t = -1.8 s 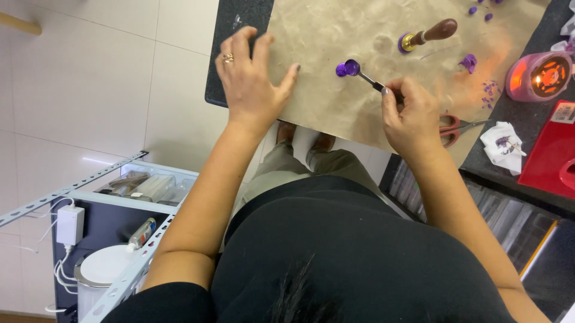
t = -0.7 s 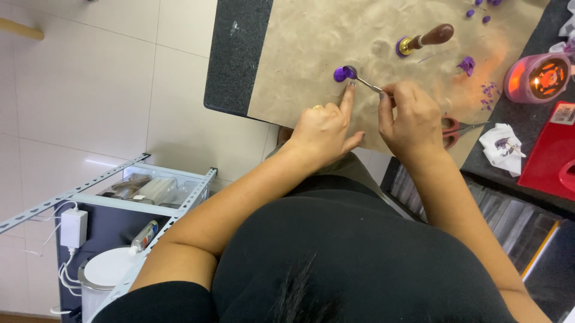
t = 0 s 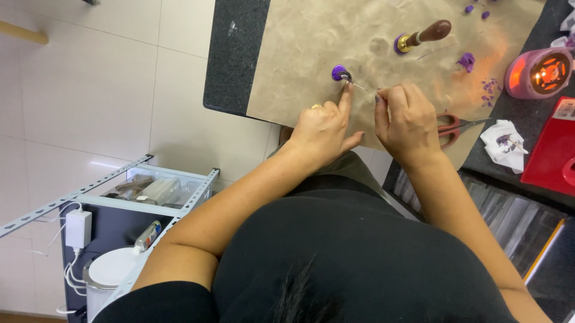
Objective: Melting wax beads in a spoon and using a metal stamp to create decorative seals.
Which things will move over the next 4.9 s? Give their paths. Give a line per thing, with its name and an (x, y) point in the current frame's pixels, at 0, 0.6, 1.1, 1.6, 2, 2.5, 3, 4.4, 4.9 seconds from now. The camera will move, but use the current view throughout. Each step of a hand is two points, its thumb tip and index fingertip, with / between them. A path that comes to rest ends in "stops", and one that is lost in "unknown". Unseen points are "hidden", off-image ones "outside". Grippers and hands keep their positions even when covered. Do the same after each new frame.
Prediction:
metal wax melting spoon: (362, 85) (363, 83) (364, 82) (365, 80) (371, 74) (510, 149) (505, 164) (526, 92) (571, 95)
left hand: (359, 136)/(348, 85) (360, 137)/(348, 84) (361, 137)/(348, 85) (359, 138)/(349, 84) (359, 137)/(350, 84) (390, 149)/(392, 104) (469, 179)/(499, 149) (458, 162)/(471, 145) (451, 135)/(457, 124)
right hand: (381, 96)/(382, 94) (381, 94)/(382, 92) (380, 93)/(383, 91) (383, 92)/(383, 89) (388, 91)/(384, 89) (508, 171)/(516, 173) (511, 183)/(512, 181) (535, 112)/(532, 100) (492, 79)/(507, 65)

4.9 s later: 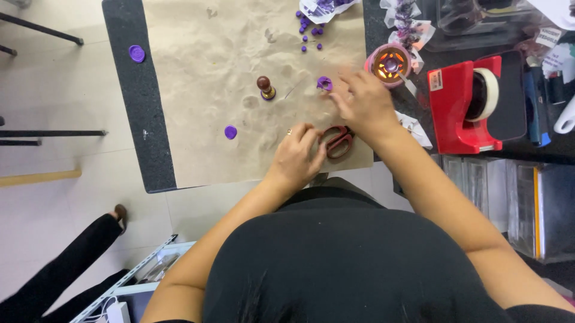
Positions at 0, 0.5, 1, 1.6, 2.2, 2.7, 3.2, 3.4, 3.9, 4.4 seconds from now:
red-handled scissors: (341, 139) (341, 139) (341, 133) (358, 144) (348, 139) (347, 134) (352, 130) (353, 138) (341, 142) (339, 142)
purple hardened wax scrap: (324, 83) (327, 99) (326, 105) (325, 106) (329, 111) (329, 112) stops
left hand: (322, 145)/(321, 136) (324, 103)/(329, 94) (321, 105)/(320, 102) (317, 107)/(318, 106) (323, 113)/(323, 108) (323, 113)/(324, 109) (321, 115)/(322, 99) (318, 113)/(321, 103) (317, 114)/(319, 111) (319, 116)/(318, 115)
right hand: (333, 91)/(339, 76) (330, 99)/(328, 99) (334, 145)/(335, 142) (353, 153)/(363, 140) (347, 146)/(347, 136) (345, 139)/(345, 132) (351, 134)/(350, 130) (359, 142)/(356, 143) (338, 149)/(340, 144) (336, 148)/(336, 143)

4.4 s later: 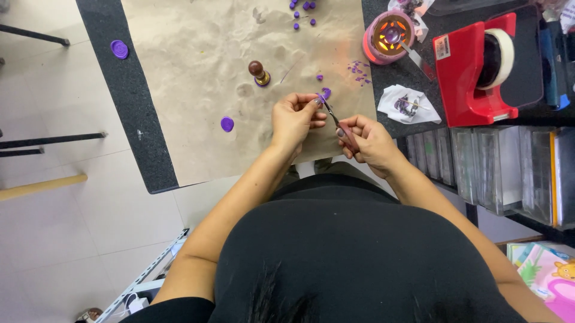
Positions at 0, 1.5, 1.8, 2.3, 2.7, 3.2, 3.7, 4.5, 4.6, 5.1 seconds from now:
red-handled scissors: (341, 126) hidden hidden (352, 114) (352, 114) (359, 111) (356, 117) (361, 108) stops
purple hardened wax scrap: (323, 96) (323, 96) (329, 88) (349, 75) (342, 85) (330, 91) (331, 95) (326, 102) (323, 103) hidden
left hand: (317, 100)/(316, 99) (318, 100)/(317, 97) (329, 89)/(327, 90) (342, 71)/(347, 75) (335, 87)/(334, 90) (326, 99)/(327, 101) (323, 101)/(325, 102) (318, 110)/(315, 96) (317, 110)/(321, 100) (317, 110)/(318, 108)
right hand: (338, 133)/(338, 127) (326, 98)/(328, 94) (332, 87)/(332, 88) (356, 65)/(354, 69) (354, 88)/(353, 86) (368, 127)/(362, 105) (351, 131)/(352, 114) (331, 104)/(330, 99) (328, 103)/(326, 99) (359, 69)/(357, 65)

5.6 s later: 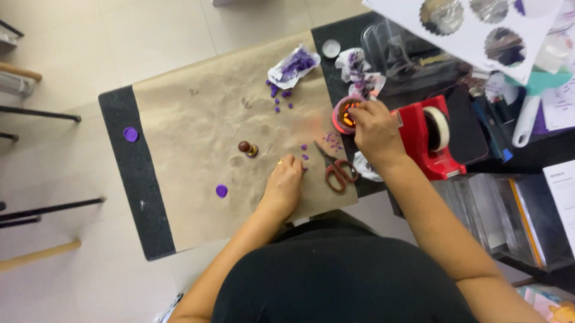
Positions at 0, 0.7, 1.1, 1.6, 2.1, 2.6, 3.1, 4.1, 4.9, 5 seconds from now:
left hand: (301, 171)/(297, 173) (296, 179)/(301, 178) (299, 178)/(302, 176) (330, 146)/(330, 144) (360, 114)/(363, 111) (353, 112)/(351, 116) (300, 172)/(299, 165) (300, 183)/(287, 179) (301, 180)/(294, 176) (302, 179)/(294, 175)
right hand: (356, 115)/(351, 113) (304, 154)/(304, 154) (357, 110)/(353, 110) (372, 101)/(373, 99) (396, 118)/(395, 115) (392, 118)/(393, 115) (319, 163)/(317, 160) (304, 172)/(305, 171) (353, 120)/(356, 120) (361, 112)/(365, 113)

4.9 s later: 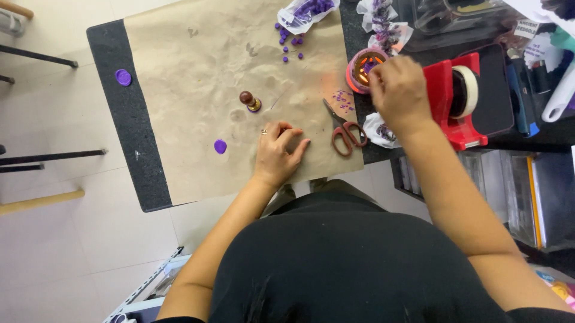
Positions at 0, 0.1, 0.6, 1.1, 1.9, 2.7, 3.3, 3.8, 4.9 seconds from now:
thin stirring stick: (402, 130) (403, 130) (404, 129) (406, 119) (370, 79) (383, 76) stops
left hand: (306, 139)/(300, 134) (307, 138)/(300, 133) (323, 144)/(320, 136) (372, 155)/(373, 134) stops
right hand: (371, 75)/(374, 76) (381, 66)/(385, 67) (406, 131)/(406, 125) (416, 121)/(414, 119) (377, 87)/(376, 89) (388, 84)/(389, 83) (392, 79)/(393, 78) (393, 85)/(395, 84) (396, 78)/(399, 87)

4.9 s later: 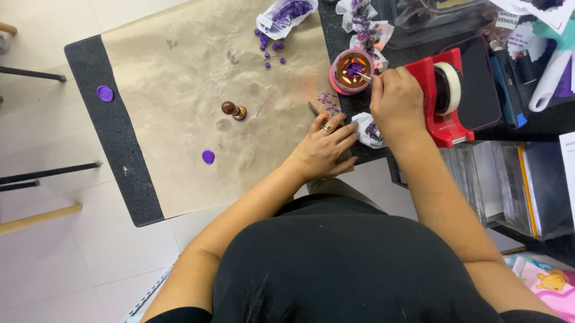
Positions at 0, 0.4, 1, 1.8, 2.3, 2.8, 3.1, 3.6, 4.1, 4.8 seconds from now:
wooden-handled brass seal stamp: (234, 110) (234, 110) (234, 110) (234, 110) (234, 110) (234, 110) (234, 110) (230, 111) (237, 102) (257, 117)
thin stirring stick: (365, 76) (363, 77) (373, 77) (386, 137) (389, 128) (327, 109) (324, 114) (318, 122) stops
left hand: (356, 157)/(357, 135) (355, 156)/(357, 135) (356, 158)/(356, 135) (355, 156)/(355, 132) (353, 156)/(353, 133) (305, 175)/(302, 169) (269, 181)/(266, 177) (262, 156)/(238, 121) (276, 160)/(240, 120) (245, 163)/(217, 132)
right hand: (377, 77)/(381, 86) (374, 74)/(383, 86) (379, 76)/(385, 80) (393, 143)/(392, 143) (399, 134)/(396, 136) (338, 114)/(338, 115) (308, 114)/(307, 112) (226, 116)/(225, 112) (232, 105)/(226, 102) (248, 121)/(248, 114)

